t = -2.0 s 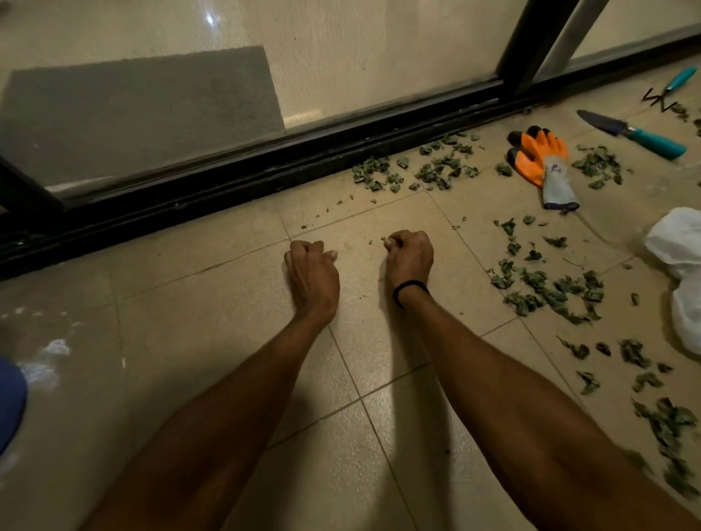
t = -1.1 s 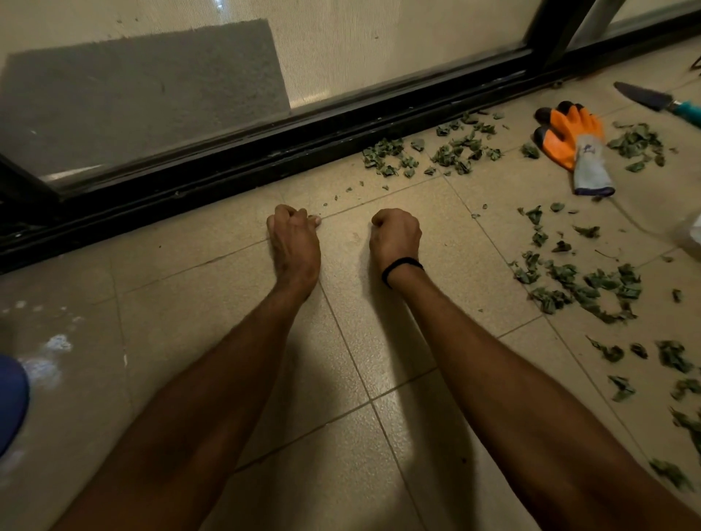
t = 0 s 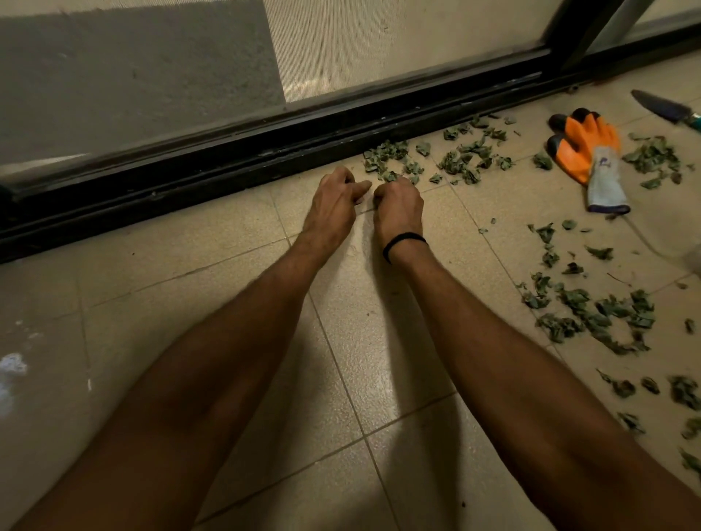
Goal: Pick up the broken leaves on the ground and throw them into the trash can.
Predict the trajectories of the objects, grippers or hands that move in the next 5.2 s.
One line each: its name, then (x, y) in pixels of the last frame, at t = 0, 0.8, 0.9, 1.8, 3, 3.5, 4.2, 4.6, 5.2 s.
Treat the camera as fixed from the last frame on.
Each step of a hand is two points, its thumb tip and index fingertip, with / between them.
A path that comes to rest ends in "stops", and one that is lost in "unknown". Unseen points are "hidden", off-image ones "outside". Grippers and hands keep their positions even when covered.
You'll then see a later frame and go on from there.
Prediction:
left hand: (361, 192)/(360, 188) (337, 205)/(343, 211) (318, 197)/(323, 202) outside (262, 233)/(270, 214) (335, 252)/(333, 236) (344, 224)/(339, 213) (336, 206)/(339, 207) (355, 188)/(354, 190)
right hand: (395, 193)/(382, 201) (391, 214)/(387, 212) (382, 223)/(380, 213) outside (402, 258)/(404, 259) (396, 294)/(397, 290) (419, 250)/(414, 238) (398, 239)/(386, 236) (403, 221)/(397, 222)

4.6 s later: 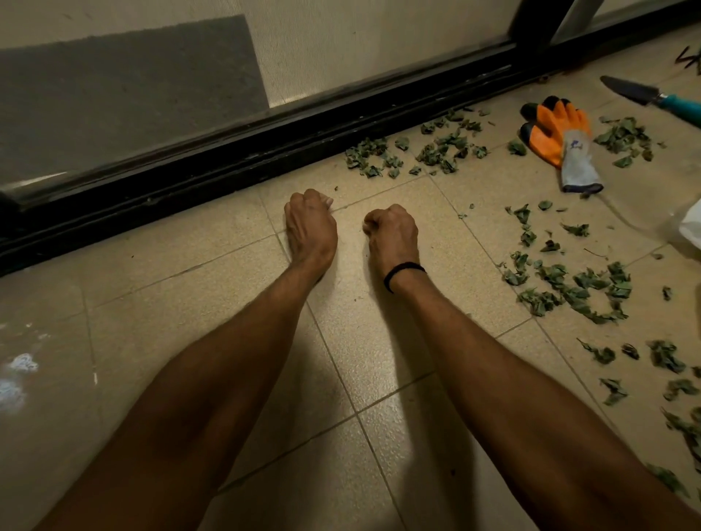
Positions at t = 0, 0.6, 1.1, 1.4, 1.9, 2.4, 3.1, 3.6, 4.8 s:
left hand: (320, 201)/(323, 202) (337, 184)/(337, 186) (301, 193)/(306, 190) (324, 215)/(327, 210) (307, 210)/(318, 207) (300, 199)/(310, 202) (273, 207)/(280, 202) (260, 198)/(268, 192) outside
right hand: (381, 228)/(370, 226) (384, 211)/(379, 212) (365, 209)/(360, 208) (361, 208)/(357, 205) (399, 213)/(396, 209) (383, 239)/(370, 242) (421, 238)/(418, 251) (359, 242)/(361, 240) outside

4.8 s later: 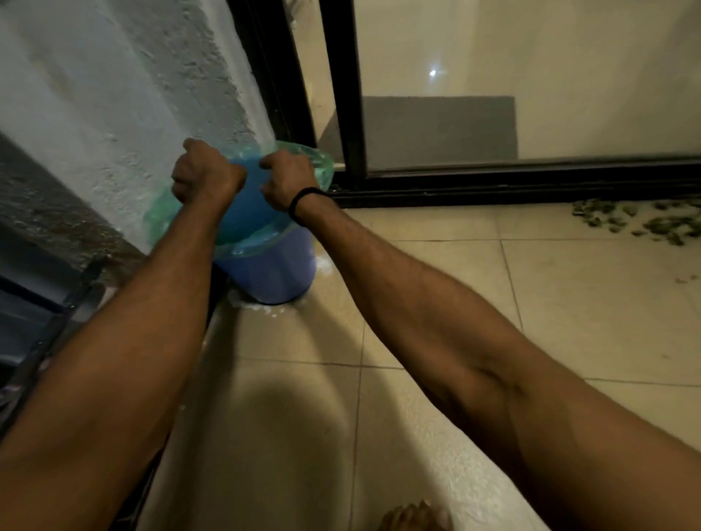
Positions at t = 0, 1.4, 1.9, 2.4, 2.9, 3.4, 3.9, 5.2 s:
left hand: (244, 172)/(205, 160) (625, 378)/(606, 360) (614, 356)/(596, 345) (639, 352)/(636, 337) (668, 363)/(660, 363) (685, 344)/outside outside outside
right hand: (262, 186)/(269, 177) (629, 451)/(649, 439) outside (692, 383)/(683, 390) (691, 382)/(681, 381) outside outside outside

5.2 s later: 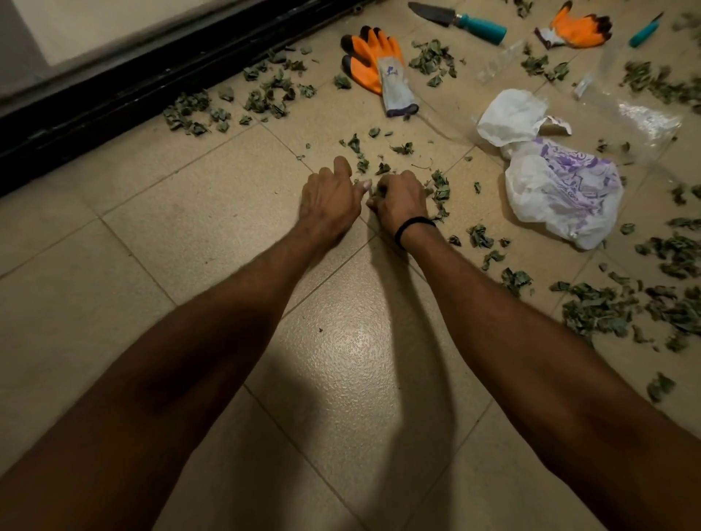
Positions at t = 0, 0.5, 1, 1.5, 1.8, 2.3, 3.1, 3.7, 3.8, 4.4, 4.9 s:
bunch of broken green leaves: (380, 192) (405, 189) (376, 167) (409, 167) (418, 160) hidden hidden (334, 152) (336, 151) (378, 158) (371, 164)
left hand: (365, 178)/(343, 177) (351, 177)/(352, 175) (349, 149)/(342, 170) (361, 165)/(355, 168) (345, 157)/(346, 169) (347, 124)/(336, 141) (313, 118)/(313, 151) (279, 120)/(280, 144) (293, 126)/(277, 136) (294, 149)/(300, 147) (285, 166)/(299, 175)
right hand: (377, 193)/(382, 189) (410, 175)/(409, 181) (386, 169)/(380, 171) (415, 165)/(411, 153) (422, 147)/(416, 147) (402, 154)/(414, 140) (373, 129)/(374, 122) (330, 154)/(341, 149) (339, 154)/(341, 149) (370, 148)/(373, 153) (372, 152)/(366, 155)

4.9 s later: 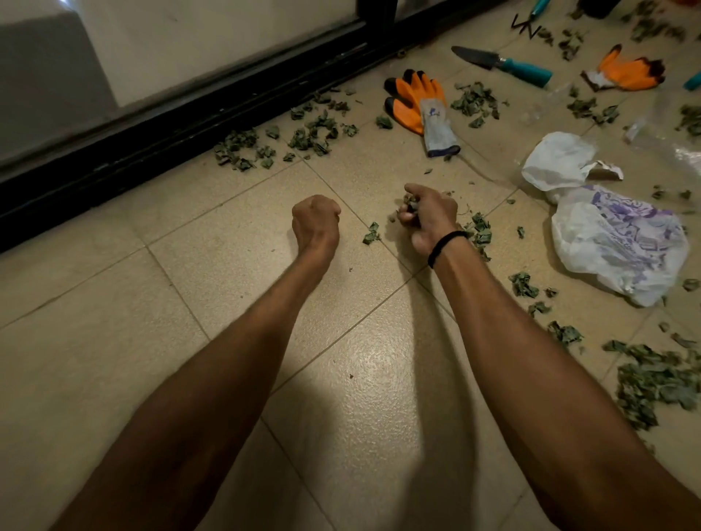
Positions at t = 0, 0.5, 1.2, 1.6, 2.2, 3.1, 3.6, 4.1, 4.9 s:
bunch of broken green leaves: (412, 206) (407, 218) (408, 227) (409, 232) (406, 229) (370, 230) (426, 225) (416, 235) (414, 247)
left hand: (325, 205)/(339, 215) (373, 236)/(363, 234) (304, 197)/(309, 212) (313, 206)/(322, 205) (317, 189)/(324, 214) (309, 230)/(309, 234) (345, 231)/(350, 244) (382, 263)/(371, 268) (363, 270)/(350, 262)
right hand: (413, 194)/(406, 196) (409, 201)/(403, 215) (373, 212)/(389, 209) (409, 221)/(401, 213) (390, 229)/(398, 237) (371, 232)/(364, 224) (415, 221)/(411, 225) (401, 230)/(401, 233) (408, 248)/(405, 249)

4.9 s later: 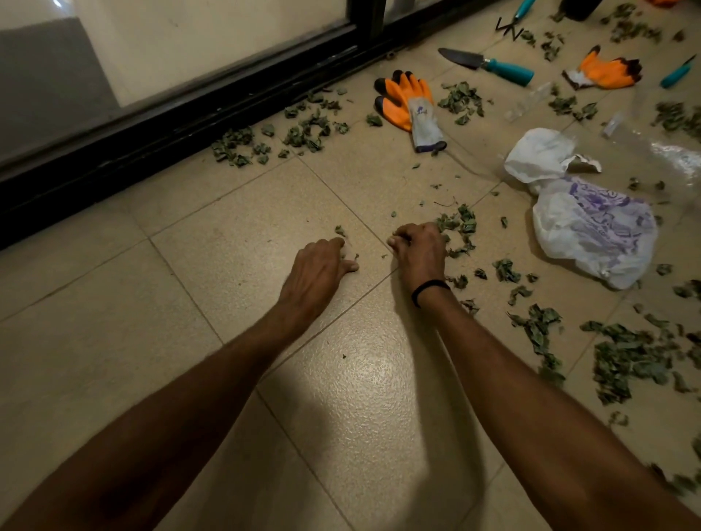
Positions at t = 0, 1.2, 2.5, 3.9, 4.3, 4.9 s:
bunch of broken green leaves: (403, 237) (417, 224) hidden hidden hidden hidden
left hand: (355, 258)/(343, 251) (332, 212)/(331, 224) unknown
right hand: (397, 237)/(395, 239) (410, 217)/(412, 224) unknown

